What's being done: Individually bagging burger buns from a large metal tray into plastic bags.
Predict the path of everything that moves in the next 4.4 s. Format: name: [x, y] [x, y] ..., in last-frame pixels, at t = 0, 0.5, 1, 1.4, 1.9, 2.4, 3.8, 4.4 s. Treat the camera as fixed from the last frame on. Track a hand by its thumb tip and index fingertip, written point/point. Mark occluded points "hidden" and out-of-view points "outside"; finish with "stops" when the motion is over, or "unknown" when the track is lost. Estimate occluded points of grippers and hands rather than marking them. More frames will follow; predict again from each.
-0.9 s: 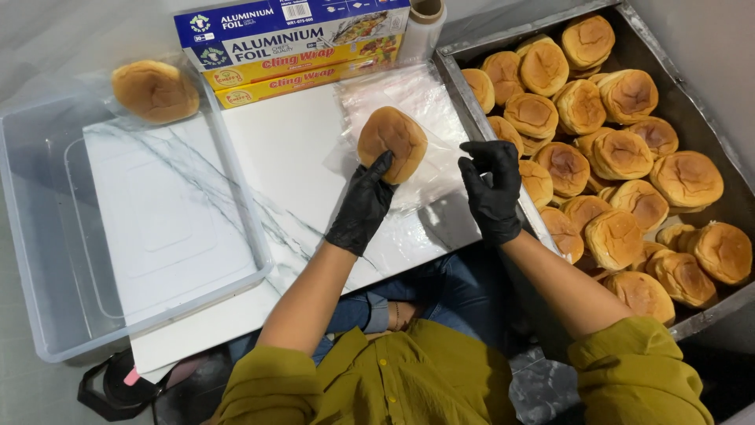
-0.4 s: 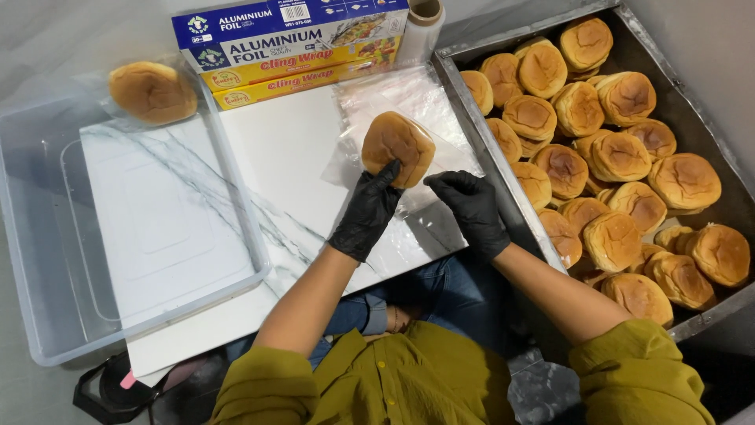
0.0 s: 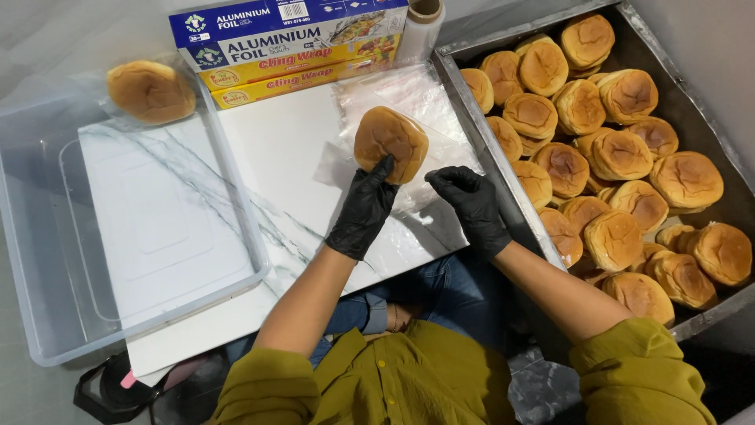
burger bun in clear plastic bag: [390, 144] [395, 146] [399, 143] [387, 150] [292, 156] [129, 88] [159, 82] [150, 79]
left hand: [386, 160]/[384, 145] [390, 162]/[388, 146] [396, 158]/[390, 142] [389, 165]/[379, 146] [280, 184]/[247, 156] [93, 135]/outside [158, 91]/[152, 89] [156, 97]/[159, 77]
right hand: [427, 177]/[433, 171] [432, 178]/[433, 174] [467, 140]/[483, 124] [404, 167]/[412, 132] [309, 172]/[307, 138] [159, 95]/[124, 58] [190, 86]/[162, 54] [155, 28]/[133, 16]

